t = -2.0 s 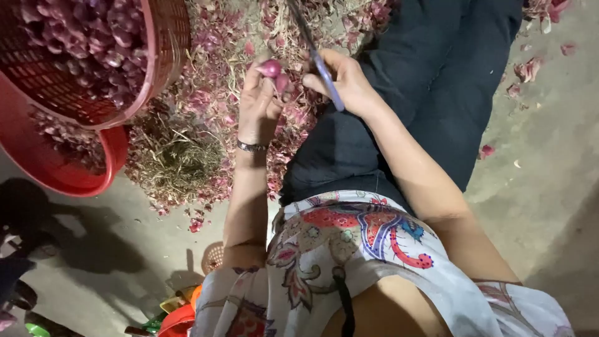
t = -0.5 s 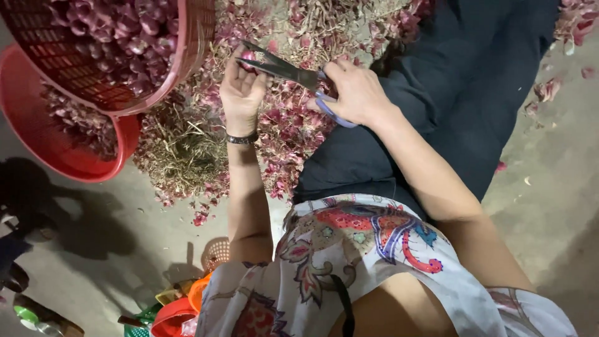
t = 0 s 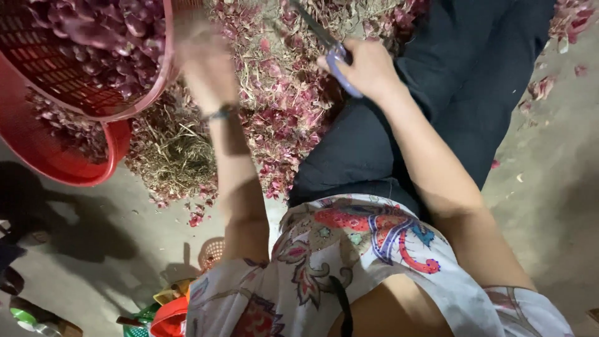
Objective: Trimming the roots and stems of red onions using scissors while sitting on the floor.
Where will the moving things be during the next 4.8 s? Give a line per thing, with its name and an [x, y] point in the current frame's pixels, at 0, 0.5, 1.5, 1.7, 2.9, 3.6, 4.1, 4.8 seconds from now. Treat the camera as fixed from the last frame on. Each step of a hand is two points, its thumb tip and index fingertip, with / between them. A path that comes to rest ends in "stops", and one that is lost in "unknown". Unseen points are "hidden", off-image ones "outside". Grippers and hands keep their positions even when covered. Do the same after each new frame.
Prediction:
scissors with purple handles: [329, 45] [324, 54] [327, 45] [328, 42] [349, 37] [323, 59] [316, 60] [306, 66]
small red onion: hidden hidden [308, 58] [311, 64] [319, 67] [314, 71] [264, 59] [264, 57]
left hand: [198, 46]/[192, 20] [280, 24]/[273, 6] [306, 67]/[297, 50] [309, 76]/[304, 53] [307, 78]/[307, 59] [311, 89]/[305, 60] [260, 61]/[254, 46] [242, 50]/[238, 40]
right hand: [318, 61]/[344, 63] [321, 68]/[349, 75] [314, 76]/[334, 70] [320, 76]/[325, 51] [324, 70]/[329, 59] [315, 88]/[323, 81] [310, 87]/[330, 63] [307, 88]/[331, 82]

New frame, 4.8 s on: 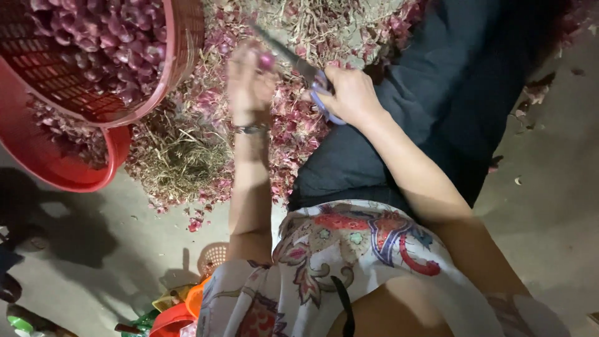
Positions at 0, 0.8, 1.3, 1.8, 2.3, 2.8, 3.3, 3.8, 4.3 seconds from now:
scissors with purple handles: [306, 69] [332, 57] [333, 53] [325, 48] [322, 56] [341, 32] [339, 44] [313, 59] [350, 35]
cluster of red onion bulbs: hidden hidden [281, 14] [287, 23] [287, 37] [316, 47] [321, 52] [315, 46] [319, 57]
left hand: [242, 54]/[239, 45] [303, 26]/[298, 14] [277, 26]/[273, 2] [276, 28]/[280, 9] [286, 39]/[285, 26] [312, 62]/[307, 51] [314, 61]/[307, 56] [315, 67]/[309, 61] [302, 62]/[301, 56]
right hand: [307, 91]/[331, 85] [326, 75]/[343, 80] [326, 63]/[342, 82] [317, 59]/[342, 68] [315, 69]/[342, 81] [322, 62]/[325, 42] [321, 67]/[331, 47] [327, 63]/[331, 52] [328, 60]/[332, 50]

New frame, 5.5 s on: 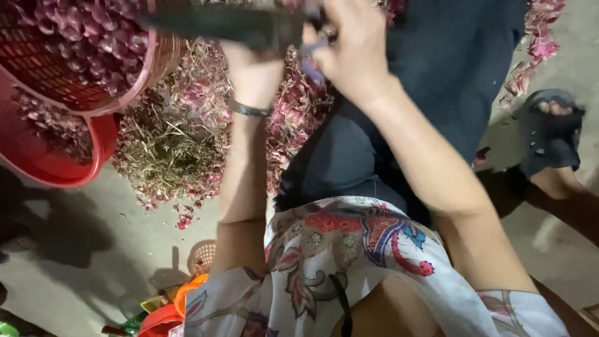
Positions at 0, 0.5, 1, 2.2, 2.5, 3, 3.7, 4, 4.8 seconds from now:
scissors with purple handles: [276, 30] [304, 30] [337, 30] outside [388, 9] [357, 21] [327, 22] [322, 31] [348, 16]
cluster of red onion bulbs: hidden hidden hidden outside [287, 48] [302, 75] [285, 68] [292, 57] [290, 60]
left hand: [289, 60]/[295, 53] [297, 41]/[301, 37] outside [243, 24]/outside [283, 63]/[271, 28] [292, 76]/[296, 56] [292, 64]/[268, 37] [309, 70]/[265, 19] [281, 67]/[281, 37]

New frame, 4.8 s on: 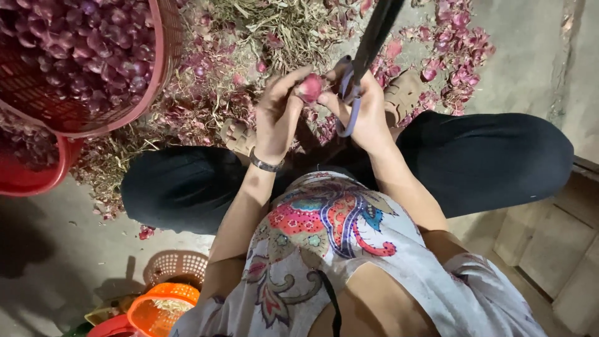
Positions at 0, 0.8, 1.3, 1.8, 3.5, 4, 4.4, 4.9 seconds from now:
scissors with purple handles: [361, 62] [367, 99] [331, 107] [328, 109] [342, 94] [376, 77] [385, 79] [430, 73]
cluster of red onion bulbs: [310, 88] [251, 61] [267, 65] [269, 64] hidden hidden hidden hidden
bunch of dry onion stalks: [276, 25] [276, 25] [276, 25] [276, 25] [275, 22] [254, 34] [301, 21] [268, 4]
left hand: [301, 92]/[309, 69] [243, 67]/[254, 60] [262, 72]/[264, 40] [250, 67]/[261, 42] [247, 16]/outside outside [321, 47]/[333, 35] [341, 11]/[345, 6]
right hand: [318, 96]/[332, 79] [346, 114]/[353, 102] [329, 136]/[352, 112] [329, 137]/[349, 110] [331, 125]/[337, 111] [343, 106]/[355, 104] [355, 109]/[366, 102] [384, 100]/[394, 93]

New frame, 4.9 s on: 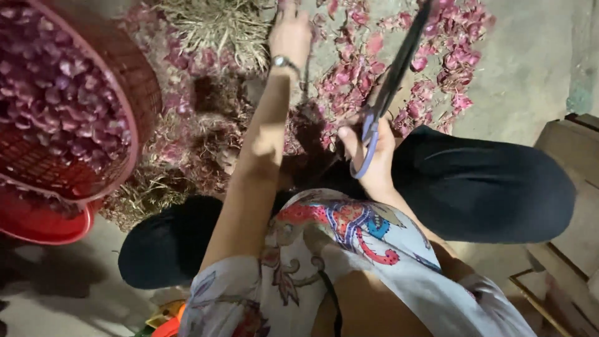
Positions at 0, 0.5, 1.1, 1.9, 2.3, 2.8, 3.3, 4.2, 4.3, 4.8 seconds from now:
scissors with purple handles: [386, 95] [379, 96] [355, 99] [328, 118] [321, 118] [354, 113] [342, 109] [355, 102] [350, 111] [359, 108]
small red onion: [285, 5] [309, 32] [316, 127] [301, 146] [299, 147] [291, 147] [298, 151] [296, 150] [288, 147] [288, 145]
left hand: [297, 23]/[301, 16] [311, 41]/[309, 18] [320, 144]/[314, 120] [294, 152]/[298, 131] [303, 156]/[297, 137] [284, 144]/[278, 127] [299, 156]/[296, 152] [296, 155]/[292, 147] [294, 152]/[290, 143] [293, 149]/[289, 143]
right hand: [343, 132]/[353, 122] [342, 130]/[353, 117] [324, 129]/[336, 115] [300, 154]/[310, 133] [306, 146]/[312, 132] [305, 152]/[315, 131] [302, 145]/[312, 129] [318, 147]/[318, 126] [311, 149]/[314, 130] [307, 144]/[317, 128]

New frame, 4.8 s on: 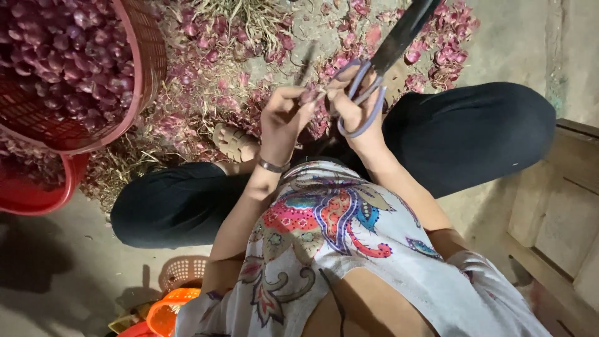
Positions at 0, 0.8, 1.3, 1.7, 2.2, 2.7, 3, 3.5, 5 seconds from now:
scissors with purple handles: [385, 58] [456, 34] [473, 36] [420, 52] [376, 66] [357, 88] [379, 63] [350, 70] [320, 109]
small red onion: [309, 95] hidden hidden [339, 96] [320, 111] [321, 120] [321, 109] [270, 69] [252, 69]
left hand: [313, 102]/[309, 95] [405, 92]/[408, 82] [436, 92]/[448, 67] [335, 95]/[340, 80] [316, 106]/[324, 87] [316, 120]/[326, 103] [313, 106]/[316, 89] [261, 72]/[262, 67] [255, 74]/[246, 68]
right hand: [328, 93]/[339, 80] [372, 81]/[388, 56] [385, 82]/[399, 65] [361, 100]/[371, 82] [329, 121]/[336, 90] [327, 133]/[330, 110] [334, 112]/[344, 88] [328, 106]/[345, 96] [315, 131]/[335, 121]

